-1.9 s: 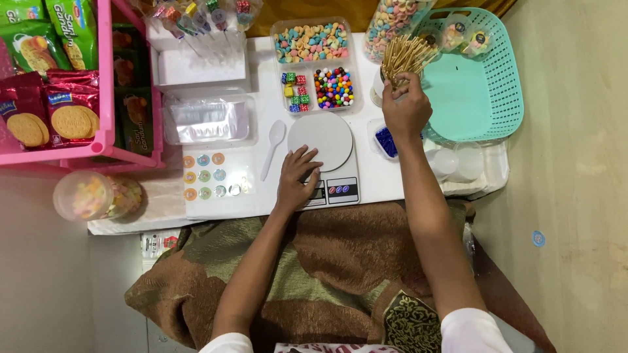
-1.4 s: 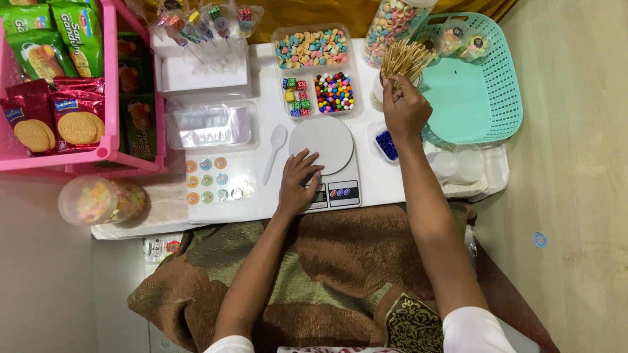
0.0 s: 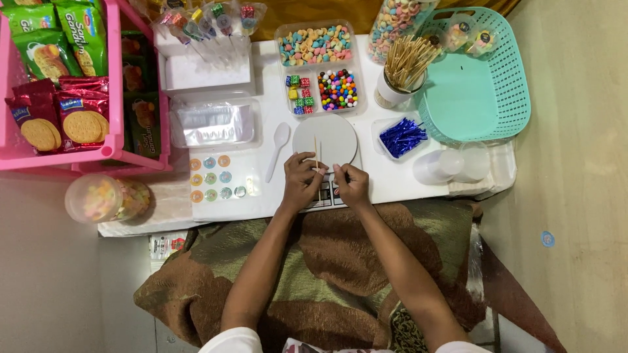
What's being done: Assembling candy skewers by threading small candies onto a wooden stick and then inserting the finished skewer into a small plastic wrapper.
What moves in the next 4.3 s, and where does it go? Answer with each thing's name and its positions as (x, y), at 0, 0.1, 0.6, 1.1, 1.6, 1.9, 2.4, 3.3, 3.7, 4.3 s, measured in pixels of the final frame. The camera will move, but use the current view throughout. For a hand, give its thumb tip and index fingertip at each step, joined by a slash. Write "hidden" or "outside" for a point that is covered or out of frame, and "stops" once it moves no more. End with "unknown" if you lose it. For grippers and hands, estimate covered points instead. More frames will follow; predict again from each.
green dice candy: (294, 80) (294, 80) (294, 80) (294, 80) (300, 89) (303, 94) (309, 103) (320, 136) (318, 139) (314, 141)
right hand: (336, 167)/(335, 182) (332, 166)/(329, 170) (333, 162)/(331, 165) (313, 94)/(310, 91) (302, 84)/(300, 78) (302, 85)/(301, 80) (304, 106)/(310, 101) (321, 128)/(326, 129) (319, 128)/(324, 130) (314, 135)/(317, 131)

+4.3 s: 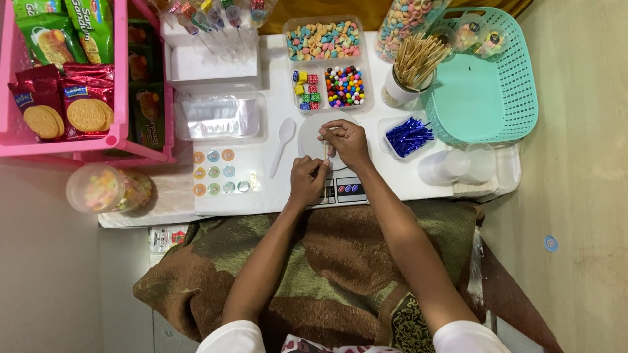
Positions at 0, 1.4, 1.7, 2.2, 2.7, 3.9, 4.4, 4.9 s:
green dice candy: (322, 137) (320, 139) (320, 141) (321, 146) (321, 146) (318, 150) stops
green dice candy: (315, 106) (315, 106) (315, 106) (315, 106) (315, 106) (323, 105) (336, 133) (344, 128)
left hand: (328, 161)/(326, 175) (324, 158)/(325, 170) (323, 156)/(325, 169) (322, 153)/(329, 159) (321, 149)/(329, 150) (319, 149)/(326, 155) stops
right hand: (321, 131)/(324, 128) (323, 137)/(321, 134) (322, 141)/(320, 139) (322, 143)/(322, 144) (325, 139)/(324, 146) (320, 116)/(327, 103) (323, 132)/(326, 130) (325, 121)/(334, 117)

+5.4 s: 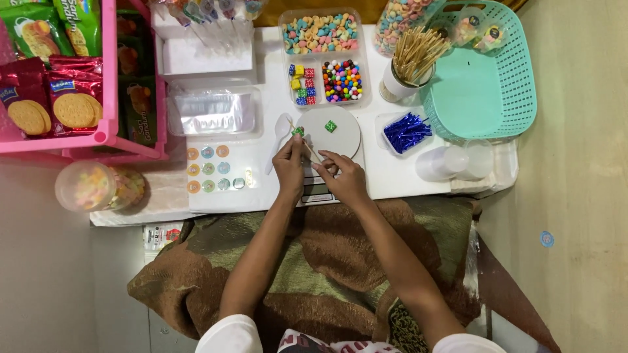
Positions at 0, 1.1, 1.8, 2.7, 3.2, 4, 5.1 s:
wooden skewer: (310, 148) (324, 150) (325, 152) (335, 170) (334, 171) (333, 176) (331, 176)
green dice candy: (298, 131) (311, 142) (315, 145) (324, 153) stops
green dice candy: (331, 126) (331, 126) (331, 126) (329, 128) (332, 122) (321, 126) (320, 140)
left hand: (299, 137)/(303, 132) (309, 142)/(308, 143) (315, 143)/(314, 146) (326, 154)/(324, 155) (327, 155)/(325, 156) (328, 162)/(326, 162) (326, 161)/(324, 160)
right hand: (316, 164)/(320, 155) (344, 157)/(340, 156) (328, 159)/(335, 142) (334, 134)/(323, 123) (328, 130)/(327, 117) (323, 130)/(322, 122) (320, 145)/(319, 136)

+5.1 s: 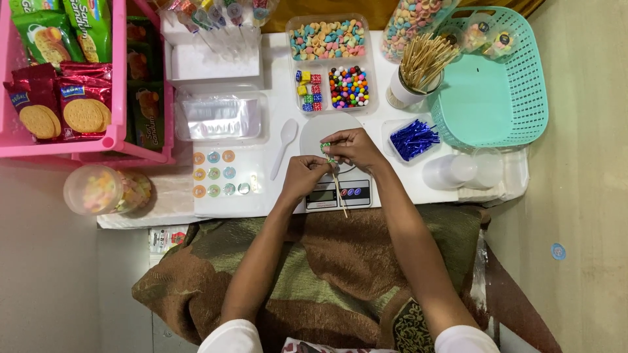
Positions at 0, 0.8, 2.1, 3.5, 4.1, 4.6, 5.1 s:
wooden skewer: (337, 182) (333, 175) (322, 179) (326, 178) stops
left hand: (331, 167)/(330, 166) (329, 160)/(331, 160) (328, 154)/(327, 156) (328, 155)/(328, 157) (326, 153)/(326, 154) stops
right hand: (327, 152)/(326, 143) (326, 146)/(324, 139) (328, 142)/(326, 142) (329, 139)/(328, 140) (328, 148)/(325, 136) (328, 149)/(326, 135) (329, 138)/(324, 133)

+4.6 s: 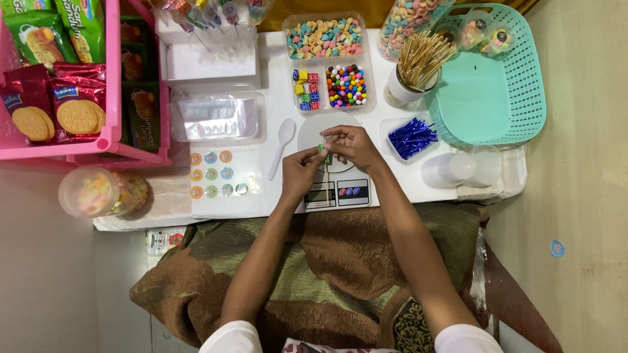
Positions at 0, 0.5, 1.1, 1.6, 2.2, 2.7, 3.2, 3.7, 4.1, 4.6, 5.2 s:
green dice candy: (305, 98) (305, 98) (305, 98) (305, 98) (307, 95) (333, 133) (334, 129) (328, 125) (326, 129) stops
right hand: (327, 148)/(324, 134) (327, 137)/(323, 132) (313, 97)/(310, 94) (313, 101)/(315, 94) (311, 103)/(317, 91) (331, 140)/(343, 130) (333, 137)/(338, 129) (330, 127)/(326, 120) (327, 129)/(325, 123) stops

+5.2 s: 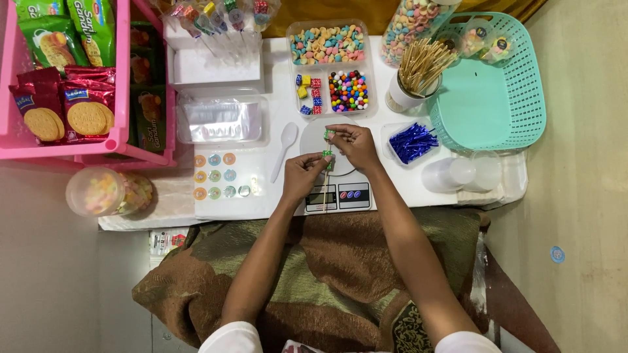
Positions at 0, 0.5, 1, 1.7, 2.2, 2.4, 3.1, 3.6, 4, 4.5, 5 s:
green dice candy: (329, 166) (328, 166) (328, 164) (328, 162) (327, 161) (327, 161) (326, 158) (326, 157) (326, 151) stops
green dice candy: (327, 154) (326, 153) (326, 152) (326, 152) (324, 150) (324, 148) (324, 147) (325, 147) (327, 142) stops
left hand: (330, 159)/(327, 156) (331, 159)/(326, 155) (330, 158)/(325, 154) (329, 156)/(324, 152) (328, 155)/(324, 152) (325, 155)/(320, 152) (323, 153)/(321, 152) (321, 152)/(320, 152) (324, 160)/(330, 161) (326, 169)/(333, 172) (324, 170)/(332, 173)
right hand: (329, 136)/(328, 128) (329, 138)/(328, 132) (328, 144)/(327, 136) (326, 147)/(324, 133) (327, 147)/(325, 136) (325, 158)/(324, 132) (325, 167)/(324, 134) (326, 165)/(325, 133) (327, 158)/(328, 127) stops

